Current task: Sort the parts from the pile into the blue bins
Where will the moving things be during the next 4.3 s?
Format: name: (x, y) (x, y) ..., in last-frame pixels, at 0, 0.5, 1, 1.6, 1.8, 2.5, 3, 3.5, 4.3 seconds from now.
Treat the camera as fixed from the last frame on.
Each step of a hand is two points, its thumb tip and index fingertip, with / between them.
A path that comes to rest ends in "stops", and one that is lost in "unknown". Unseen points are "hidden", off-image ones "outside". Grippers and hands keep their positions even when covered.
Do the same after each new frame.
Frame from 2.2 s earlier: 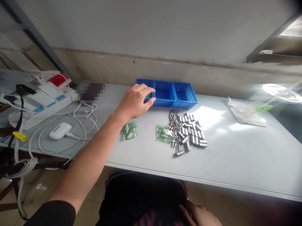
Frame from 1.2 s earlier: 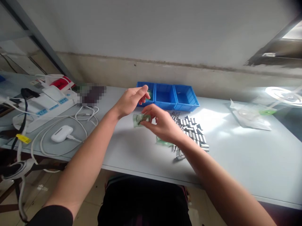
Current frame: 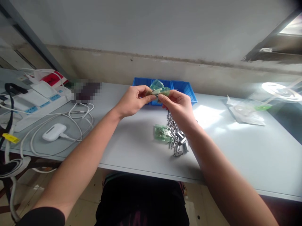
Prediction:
green plastic bag of small parts: (159, 89) (144, 92) (143, 92) (146, 93) (146, 93) (146, 93) (146, 93) hidden hidden
green plastic bag of small parts: (162, 133) (162, 133) (160, 130) (160, 131) (159, 130) (161, 102) (148, 83) (145, 88) (145, 88)
left hand: (159, 97)/(153, 99) (139, 90)/(141, 88) (142, 93)/(142, 90) (147, 99)/(145, 87) (150, 98)/(151, 91) (161, 105)/(159, 102) (141, 86)/(146, 82) (150, 101)/(149, 94) (151, 101)/(150, 94)
right hand: (159, 95)/(160, 100) (146, 120)/(149, 119) (155, 135)/(155, 127) (153, 127)/(152, 120) (156, 128)/(152, 122) (165, 95)/(162, 95) (164, 101)/(164, 105) (165, 127)/(165, 127) (172, 127)/(163, 127)

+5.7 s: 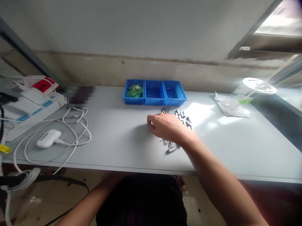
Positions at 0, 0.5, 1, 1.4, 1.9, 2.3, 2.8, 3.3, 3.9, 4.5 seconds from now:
thin metal rivet: hidden hidden hidden hidden (153, 103) (152, 96) (158, 88) (176, 90) hidden hidden
right hand: (159, 126)/(152, 125) (160, 125)/(153, 124) (155, 121)/(147, 116) (158, 112)/(154, 103) (156, 108)/(150, 97) (157, 91)/(157, 100) (164, 88)/(165, 92) (182, 88)/(183, 93) (169, 110)/(174, 114) (165, 113)/(167, 114)

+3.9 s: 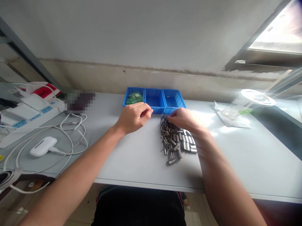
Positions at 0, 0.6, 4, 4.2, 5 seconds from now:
right hand: (168, 119)/(173, 123) (164, 122)/(166, 123) (165, 107)/(166, 108) (166, 105)/(167, 108) unknown

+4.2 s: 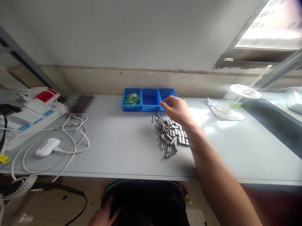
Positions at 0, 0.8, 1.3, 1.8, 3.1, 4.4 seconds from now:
thin metal rivet: hidden hidden (151, 122) (147, 111) hidden hidden
left hand: (117, 207)/(116, 197) (167, 89)/(170, 99) (142, 110)/(142, 113) (144, 109)/(144, 113) (150, 122)/(155, 119) (145, 113)/(148, 113)

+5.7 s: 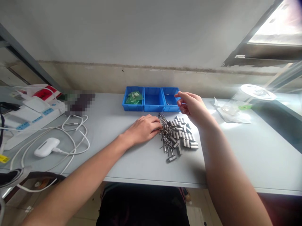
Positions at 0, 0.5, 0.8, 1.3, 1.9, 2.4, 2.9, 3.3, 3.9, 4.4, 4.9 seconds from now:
thin metal rivet: hidden (156, 117) (152, 109) (165, 96) hidden hidden hidden hidden hidden hidden hidden
short metal cylinder: hidden hidden hidden hidden hidden (173, 121) (150, 94) (149, 97) hidden hidden hidden
left hand: (159, 131)/(161, 130) (154, 120)/(154, 122) (147, 108)/(148, 110) (151, 111)/(150, 115) (155, 123)/(156, 124) (152, 120)/(153, 123) (143, 109)/(145, 107) (143, 112)/(144, 104) (145, 113)/(146, 104) stops
right hand: (177, 93)/(175, 97) (159, 108)/(160, 113) (156, 107)/(161, 114) (169, 93)/(170, 98) (175, 112)/(174, 112) (177, 126)/(169, 121) (154, 98)/(150, 96) (151, 97)/(151, 97) (153, 90)/(153, 90) (165, 108)/(163, 98) (166, 109)/(164, 97)

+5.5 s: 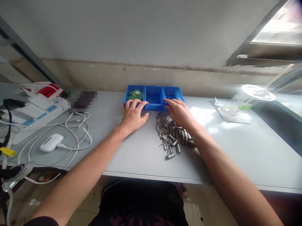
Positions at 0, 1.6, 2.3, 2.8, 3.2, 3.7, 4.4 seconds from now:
thin metal rivet: hidden hidden hidden (155, 120) (155, 111) (155, 112) (156, 110)
left hand: (146, 113)/(148, 103) (147, 110)/(148, 104) (144, 105)/(148, 104) (150, 110)/(156, 110) (154, 112)/(155, 112) (153, 112)/(150, 119) (152, 112)/(151, 118)
right hand: (167, 105)/(162, 99) (150, 215)/(145, 205) (161, 122)/(158, 124) (160, 121)/(156, 122) (160, 116)/(155, 112) (160, 112)/(154, 107) (160, 103)/(165, 114)

